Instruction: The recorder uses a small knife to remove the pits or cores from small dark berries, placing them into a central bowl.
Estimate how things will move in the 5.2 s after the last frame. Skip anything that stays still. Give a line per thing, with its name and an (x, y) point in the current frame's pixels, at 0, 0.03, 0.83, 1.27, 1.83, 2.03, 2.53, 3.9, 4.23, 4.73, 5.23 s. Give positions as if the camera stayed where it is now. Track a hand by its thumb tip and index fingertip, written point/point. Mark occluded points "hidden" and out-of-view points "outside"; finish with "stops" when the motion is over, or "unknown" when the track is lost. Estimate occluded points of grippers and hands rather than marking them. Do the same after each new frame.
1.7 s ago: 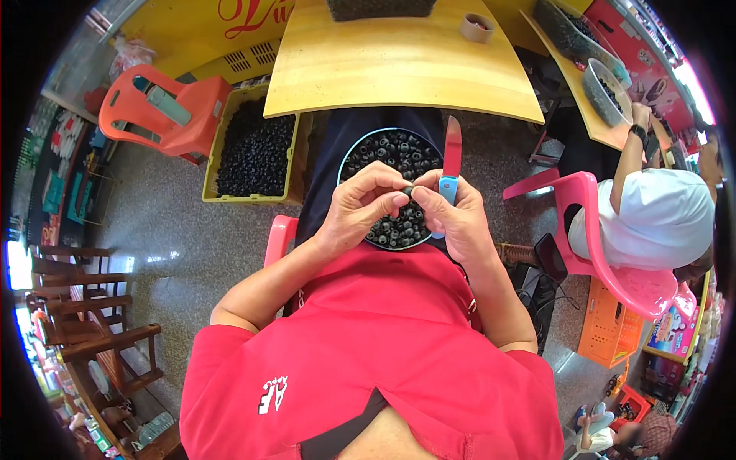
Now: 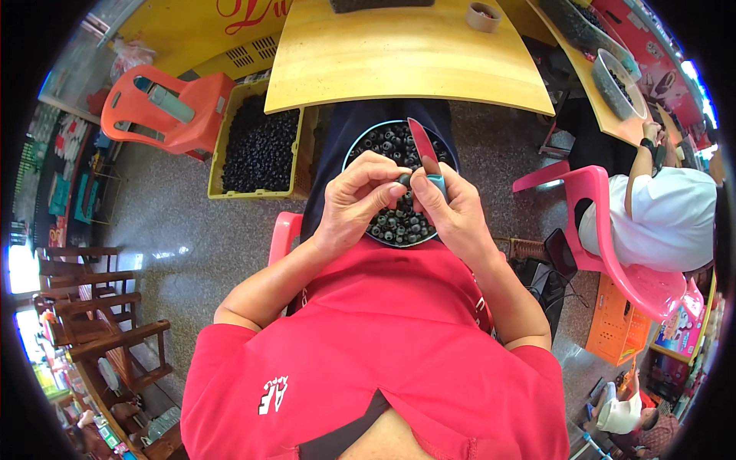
small knife with blue handle: (432, 171) (433, 171) (453, 168) (457, 172) (442, 171) (443, 168) (448, 165) (428, 171) (430, 171) (412, 185) (413, 186)
left hand: (399, 190)/(404, 177) (398, 190)/(403, 176) (265, 132)/(256, 124) (404, 190)/(401, 178) (406, 183)/(408, 166) (407, 190)/(408, 175) (409, 190)/(413, 178) (391, 191)/(397, 185) (394, 191)/(400, 178) (392, 183)/(397, 174) (394, 183)/(398, 178)
right hand: (418, 181)/(412, 184) (417, 179)/(410, 184) (440, 174)/(433, 179) (444, 178)/(436, 181) (422, 178)/(418, 175) (421, 180)/(419, 179) (427, 176)/(422, 177) (416, 183)/(418, 181) (411, 178)/(410, 188) (416, 192)/(419, 185) (417, 191)/(419, 183)

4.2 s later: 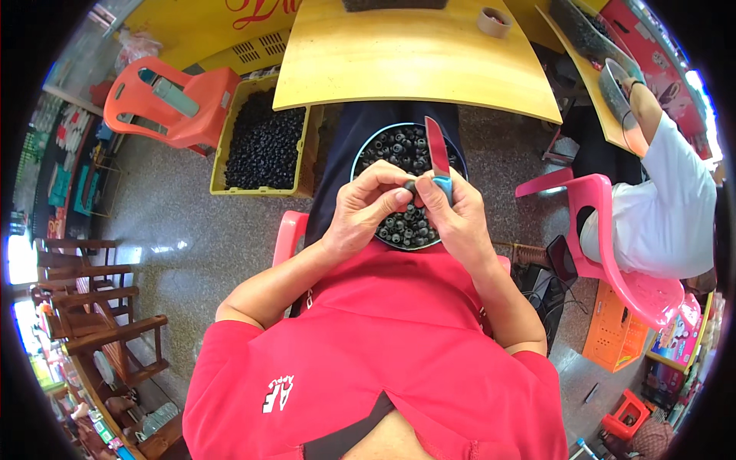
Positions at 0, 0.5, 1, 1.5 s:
small knife with blue handle: (442, 175) (422, 189) (423, 189) (438, 188)
small dark berry: (411, 186) (410, 177) (411, 179) (421, 204)
left hand: (405, 193)/(411, 181) (403, 186)/(407, 177) (405, 186)/(409, 181) (412, 210)/(417, 202)
right hand: (423, 182)/(420, 192) (426, 195)/(429, 189) (427, 194)/(429, 187) (434, 188)/(434, 183)

